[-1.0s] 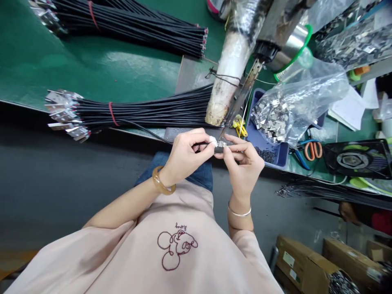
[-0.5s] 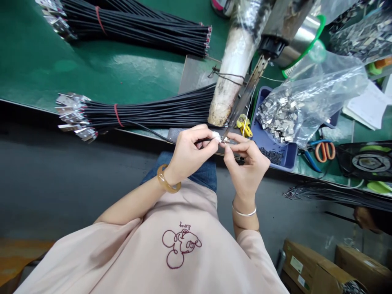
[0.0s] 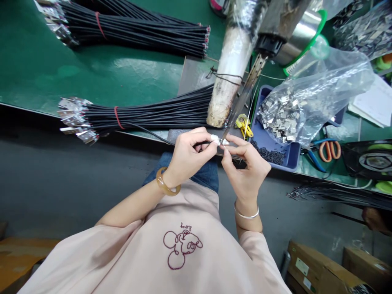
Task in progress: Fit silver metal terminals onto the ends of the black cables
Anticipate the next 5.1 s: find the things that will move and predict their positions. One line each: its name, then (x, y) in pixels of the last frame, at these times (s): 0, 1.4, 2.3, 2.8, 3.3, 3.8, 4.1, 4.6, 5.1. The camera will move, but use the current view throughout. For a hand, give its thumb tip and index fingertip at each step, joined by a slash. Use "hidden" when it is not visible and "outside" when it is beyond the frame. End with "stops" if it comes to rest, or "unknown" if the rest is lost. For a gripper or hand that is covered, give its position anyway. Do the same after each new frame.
yellow clip with sponge: (244, 126) (244, 126) (244, 126) (240, 133) (226, 145) (237, 136) stops
black cable: (156, 135) (155, 135) (156, 135) (145, 137) (134, 135) (152, 136) stops
silver metal terminal: (224, 143) (223, 145) (222, 169) (213, 147) (198, 142) (224, 148) stops
thin solder wire: (248, 119) (247, 118) (268, 101) (256, 116) (256, 121) (261, 109) (246, 123) (245, 121) (244, 119)
left hand: (216, 143)/(220, 150) (214, 145)/(216, 150) (216, 166)/(216, 172) (204, 152)/(205, 155) (190, 146)/(189, 143) (217, 150)/(217, 151) (217, 148)/(217, 150) (217, 146)/(217, 147) (217, 145)/(219, 146)
right hand: (226, 152)/(224, 153) (225, 151)/(223, 153) (259, 133)/(253, 135) (232, 141)/(244, 154) (224, 156)/(237, 171) (258, 133)/(256, 141) (235, 153)/(237, 152) (226, 151)/(226, 155) (226, 151)/(223, 155)

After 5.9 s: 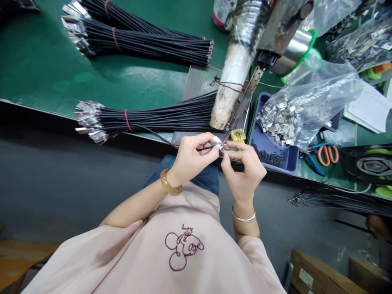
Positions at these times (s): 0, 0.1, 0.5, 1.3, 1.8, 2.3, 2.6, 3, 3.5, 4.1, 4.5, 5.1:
silver metal terminal: (225, 148) (226, 148) (228, 159) (221, 156) (224, 154) (225, 154) (226, 149) (225, 146) (224, 151) (225, 151) (225, 151) (225, 146)
thin solder wire: (246, 123) (246, 123) (245, 122) hidden hidden (267, 101) (265, 97) (267, 130) (246, 122) (244, 127) (247, 130) (242, 123)
left hand: (218, 147)/(220, 148) (217, 148)/(219, 150) (217, 160)/(223, 161) (212, 159)/(211, 163) (214, 157)/(213, 163) (217, 157)/(213, 158) (219, 153)/(217, 152) (219, 151)/(215, 152) (217, 155)/(212, 155) (219, 154)/(217, 155) (220, 149)/(219, 151) (221, 146)/(219, 150)
right hand: (226, 153)/(223, 157) (226, 155)/(224, 158) (231, 148)/(233, 153) (221, 160)/(218, 158) (222, 155)/(226, 163) (258, 139)/(257, 140) (254, 144)/(253, 144) (265, 147)/(265, 149) (229, 148)/(223, 153) (227, 150)/(228, 158) (236, 155)/(238, 155) (227, 147)/(228, 149)

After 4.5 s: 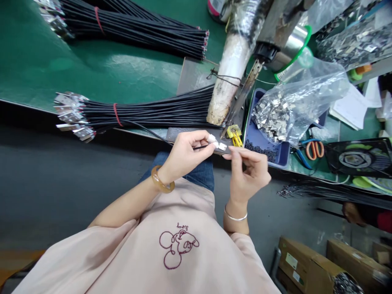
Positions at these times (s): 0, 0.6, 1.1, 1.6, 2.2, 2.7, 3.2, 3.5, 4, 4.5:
silver metal terminal: hidden hidden hidden hidden hidden hidden hidden (273, 136) (261, 144) (224, 149)
thin solder wire: (244, 127) (239, 119) (243, 120) (240, 118) (238, 119) (256, 104) (270, 94) (268, 94) (263, 112) hidden
left hand: (217, 146)/(216, 148) (218, 143)/(216, 147) (219, 142)/(217, 147) (219, 141)/(217, 145) (218, 146)/(216, 151) (202, 134)/(205, 135) (199, 138)/(206, 140) (204, 146)/(208, 148) (215, 154)/(217, 153) (216, 149)/(210, 157)
right hand: (234, 152)/(236, 152) (224, 143)/(225, 146) (226, 146)/(228, 149) (225, 143)/(226, 146) (230, 146)/(230, 147) (258, 156)/(267, 150) (273, 135)/(271, 137) (269, 133)/(267, 135) (261, 142)/(263, 146) (228, 157)/(229, 155)

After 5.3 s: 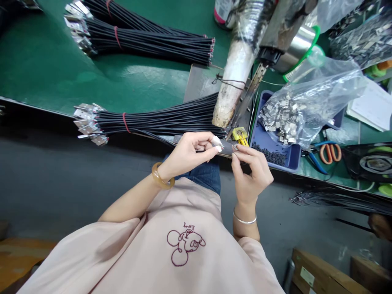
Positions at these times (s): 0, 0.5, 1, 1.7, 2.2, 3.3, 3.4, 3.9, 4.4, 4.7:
silver metal terminal: (235, 148) (229, 150) (226, 145) (226, 145) (229, 145) (228, 145) stops
left hand: (221, 149)/(219, 152) (220, 150)/(220, 154) (222, 145)/(220, 149) (222, 143)/(222, 147) (222, 147)/(221, 153) (221, 145)/(223, 151) (221, 145)/(223, 151) (221, 147)/(222, 147) stops
right hand: (232, 157)/(231, 156) (235, 155)/(239, 156) (229, 150)/(228, 153) (226, 151)/(225, 154) (232, 150)/(232, 151) (228, 152)/(226, 153) (229, 151)/(228, 153) (227, 148)/(228, 152) (228, 146)/(226, 149) (225, 151)/(224, 154)

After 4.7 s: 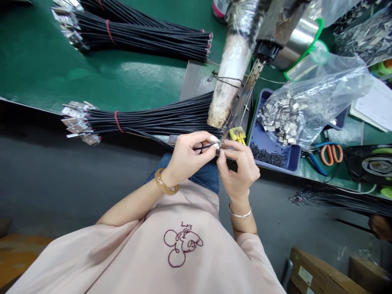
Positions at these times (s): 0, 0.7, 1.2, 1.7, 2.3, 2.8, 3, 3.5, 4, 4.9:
silver metal terminal: (222, 146) (224, 153) (218, 154) (222, 163) (223, 151) (222, 151) (222, 151) (221, 152) (224, 155) (222, 148)
thin solder wire: (243, 118) hidden hidden (274, 118) (259, 118) (252, 119) (252, 119) (251, 120) (248, 121) (244, 124)
left hand: (216, 147)/(218, 147) (213, 151)/(214, 158) (209, 154)/(209, 162) (212, 163)/(213, 165) (212, 152)/(211, 158) (214, 152)/(212, 154) (214, 153)/(211, 155) (212, 155)/(210, 158) (218, 154)/(219, 159) (217, 148)/(219, 148)
right hand: (221, 153)/(220, 156) (230, 153)/(230, 153) (220, 157)/(217, 156) (273, 141)/(269, 144) (256, 143)/(260, 145) (225, 152)/(225, 151) (224, 153)/(225, 151) (222, 154)/(222, 152) (229, 153)/(226, 150) (226, 152)/(227, 154)

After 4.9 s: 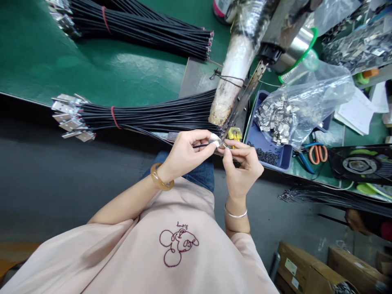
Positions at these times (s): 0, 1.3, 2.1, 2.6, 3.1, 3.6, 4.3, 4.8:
silver metal terminal: hidden hidden hidden (268, 139) (232, 148) (219, 147) (218, 152) (225, 145)
thin solder wire: (244, 123) (243, 120) (269, 99) (275, 96) hidden hidden hidden hidden
left hand: (217, 145)/(220, 146) (215, 143)/(214, 150) (205, 134)/(209, 131) (206, 143)/(210, 146) (216, 151)/(213, 157) (217, 151)/(211, 157) (215, 160)/(216, 159) (219, 147)/(216, 150)
right hand: (226, 150)/(227, 152) (226, 149)/(224, 151) (271, 134)/(272, 137) (266, 143)/(269, 148) (233, 154)/(234, 156) (219, 151)/(217, 150) (220, 153)/(218, 153) (230, 160)/(229, 156)

